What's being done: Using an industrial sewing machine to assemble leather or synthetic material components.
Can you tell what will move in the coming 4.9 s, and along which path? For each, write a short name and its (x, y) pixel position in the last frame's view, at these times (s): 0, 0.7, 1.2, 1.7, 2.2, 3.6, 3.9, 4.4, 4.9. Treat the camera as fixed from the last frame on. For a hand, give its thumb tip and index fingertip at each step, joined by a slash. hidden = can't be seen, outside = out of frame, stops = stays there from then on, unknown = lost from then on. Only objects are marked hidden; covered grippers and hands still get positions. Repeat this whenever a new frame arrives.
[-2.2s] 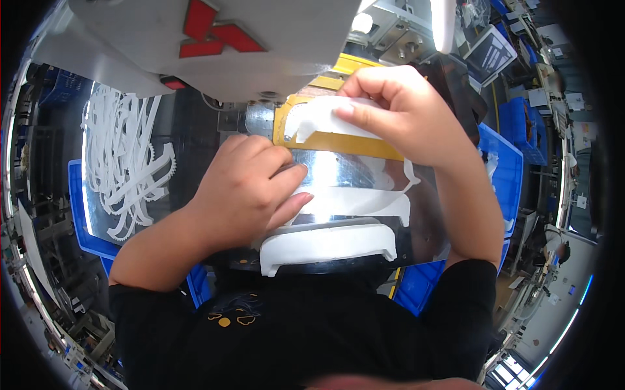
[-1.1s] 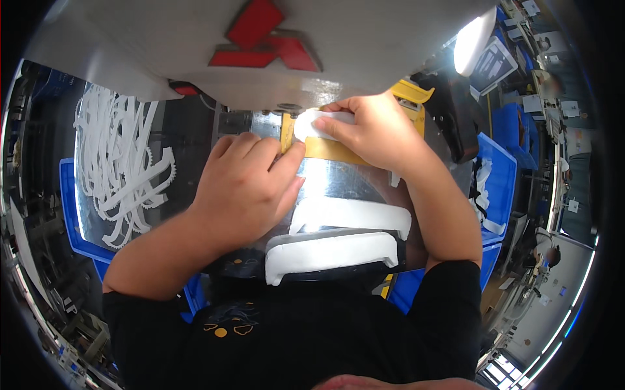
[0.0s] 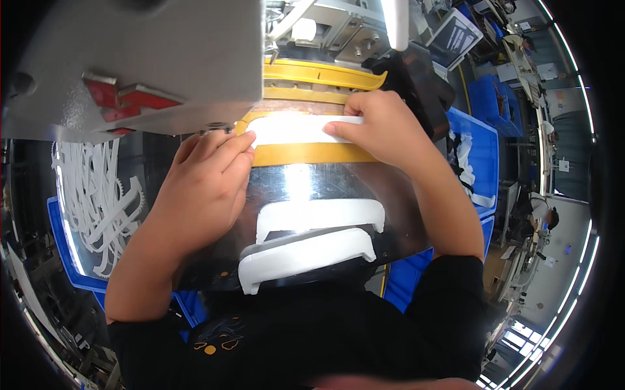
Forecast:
black piece with brown stripes: hidden hidden hidden hidden (422, 97) (287, 132) (296, 131) (314, 131) (313, 133)
left hand: (237, 180)/(248, 153) (228, 182)/(241, 153) (222, 183)/(236, 156) (222, 184)/(235, 157) (234, 192)/(243, 166) (240, 189)/(248, 154) (232, 178)/(244, 153) (230, 181)/(239, 158) (224, 188)/(235, 155)
right hand: (330, 129)/(348, 122) (370, 147)/(393, 146) (386, 162)/(368, 143) (378, 172)/(373, 152) (422, 81)/(430, 77) (302, 127)/(311, 120) (317, 129)/(337, 124) (364, 143)/(387, 146) (389, 159)/(376, 145)

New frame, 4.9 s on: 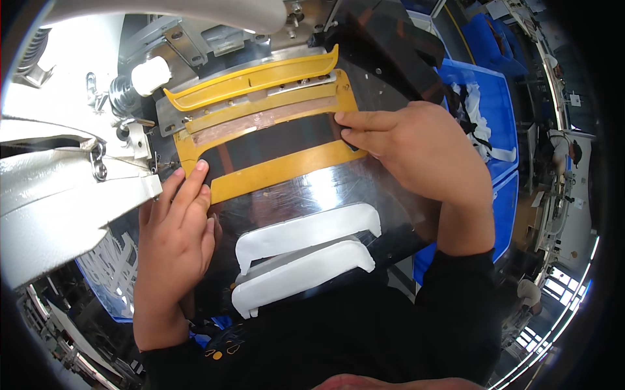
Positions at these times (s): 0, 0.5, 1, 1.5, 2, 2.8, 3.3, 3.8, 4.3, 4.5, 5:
yellow hinged sewing template: (269, 136) (269, 136) (269, 136) (259, 147) (222, 154) (230, 160) (221, 164) (215, 157) (234, 144) (240, 135) (241, 116)
left hand: (203, 222)/(202, 189) (204, 227)/(199, 197) (218, 229)/(214, 208) (249, 239)/(233, 192) (249, 226)/(217, 173) (254, 238)/(221, 181) (247, 240)/(214, 187) (248, 238)/(217, 179) (258, 241)/(239, 182) (255, 243)/(238, 189) (236, 226)/(208, 185)
right hand: (374, 145)/(355, 133) (368, 155)/(356, 145) (384, 52)/(365, 58) (326, 153)/(328, 125) (316, 152)/(318, 121) (303, 204)/(275, 170) (286, 210)/(258, 176) (274, 217)/(251, 175) (283, 209)/(259, 171) (286, 197)/(265, 162) (279, 172)/(258, 134)

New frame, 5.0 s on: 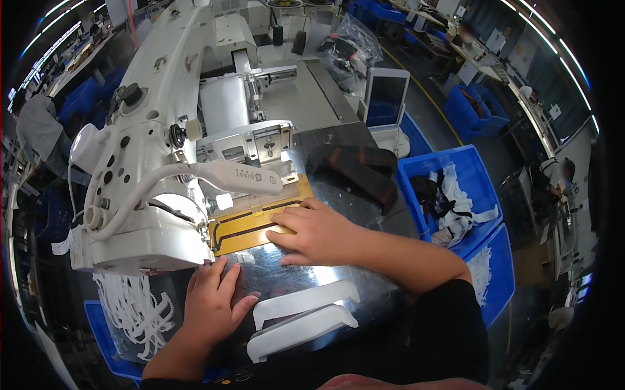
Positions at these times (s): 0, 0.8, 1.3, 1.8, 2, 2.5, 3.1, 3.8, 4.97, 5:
yellow hinged sewing template: (259, 224) (258, 226) (255, 230) (241, 233) (229, 237) (216, 240) (206, 246) (201, 239) (198, 265) (200, 265)
left hand: (254, 300)/(236, 269) (238, 291)/(216, 259) (236, 291)/(216, 263) (235, 290)/(216, 261) (235, 290)/(216, 263) (234, 293)/(213, 263) (226, 293)/(202, 259) (223, 291)/(197, 254) (242, 306)/(211, 276) (243, 307)/(213, 277)
right hand: (287, 263)/(272, 236) (284, 265)/(270, 238) (283, 271)/(267, 244) (284, 275)/(267, 249) (283, 276)/(264, 251) (277, 280)/(255, 256) stops

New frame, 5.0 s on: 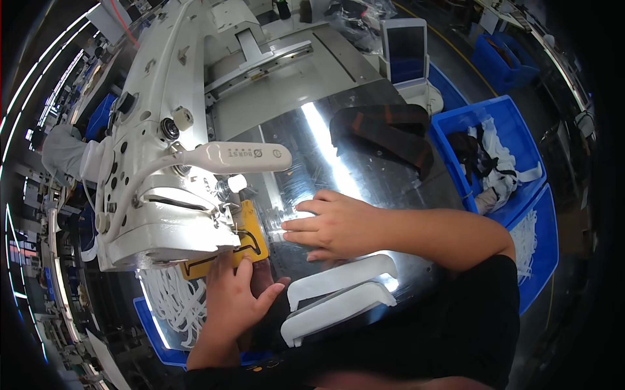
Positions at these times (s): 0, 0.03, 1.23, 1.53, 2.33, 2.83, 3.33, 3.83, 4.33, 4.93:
black piece with brown stripes: hidden hidden hidden hidden (315, 217) (315, 217) (318, 215) (323, 253) (152, 295) hidden
yellow hinged sewing template: (234, 249) (236, 249) (249, 242) (266, 235) (308, 210) (305, 216) stops
left hand: (278, 286)/(247, 259) (279, 287)/(248, 259) (294, 292)/(273, 251) (297, 292)/(280, 256) (288, 283)/(271, 255) (288, 282)/(272, 253) (286, 280)/(269, 251) (283, 277)/(267, 249) (136, 336)/(141, 333) (182, 319)/(174, 309)
right hand: (308, 258)/(287, 235) (308, 258)/(288, 235) (313, 241)/(322, 233) (316, 240)/(321, 228) (347, 177)/(337, 168) (345, 250)/(352, 239) (345, 203)/(347, 190) (372, 242)/(371, 244) (355, 199)/(357, 197) (345, 204)/(350, 201)

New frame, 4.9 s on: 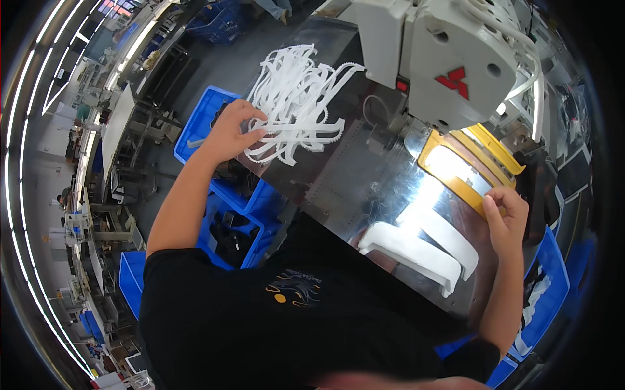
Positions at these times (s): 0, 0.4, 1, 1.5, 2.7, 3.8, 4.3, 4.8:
white notched outline strip: (298, 131) (315, 131) (467, 188) (462, 181) (471, 175) (462, 166) stops
left hand: (261, 134)/(264, 120) (267, 134)/(267, 122) (411, 223)/(445, 189) (422, 233)/(446, 195) (401, 190)/(416, 156) (403, 183)/(414, 161) (408, 189)/(417, 166) (412, 215)/(411, 206)
right hand: (487, 199)/(489, 201) (481, 207)/(484, 205) (480, 199)/(476, 207) (478, 228)/(480, 227) (486, 211)/(506, 215) (465, 215)/(469, 193) (464, 211)/(467, 195) (458, 214)/(464, 200)

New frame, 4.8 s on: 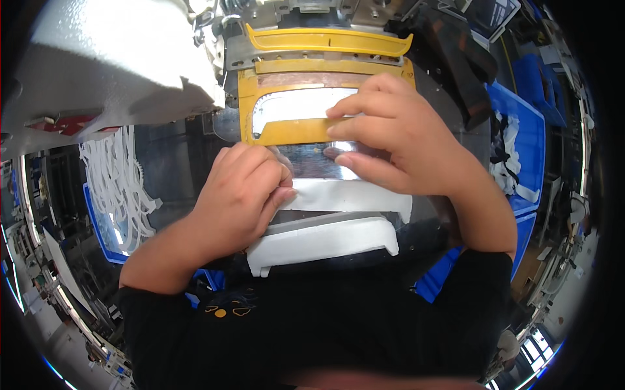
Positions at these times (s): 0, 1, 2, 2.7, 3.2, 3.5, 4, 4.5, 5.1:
white notched outline strip: (312, 94) (281, 96) hidden hidden hidden hidden hidden hidden hidden
white fabric lining piece: (347, 196) (332, 133) (306, 104) (328, 106) stops
black piece with brown stripes: hidden hidden hidden hidden hidden hidden hidden (448, 67) (312, 108)
left hand: (291, 194)/(280, 188) (297, 230)/(300, 203) (263, 170)/(261, 129) (250, 166)/(251, 138) (243, 169)/(246, 135) (244, 171)/(246, 137) (244, 167)/(247, 135) (251, 169)/(249, 135) (250, 155)/(248, 131)
right hand: (343, 163)/(342, 138) (319, 124)/(322, 119) (308, 99)/(321, 94) (381, 109)/(404, 113) (399, 117)/(414, 112) (414, 140)/(404, 126) (444, 55)/(458, 35) (458, 50)/(466, 50) (315, 96)/(320, 92)

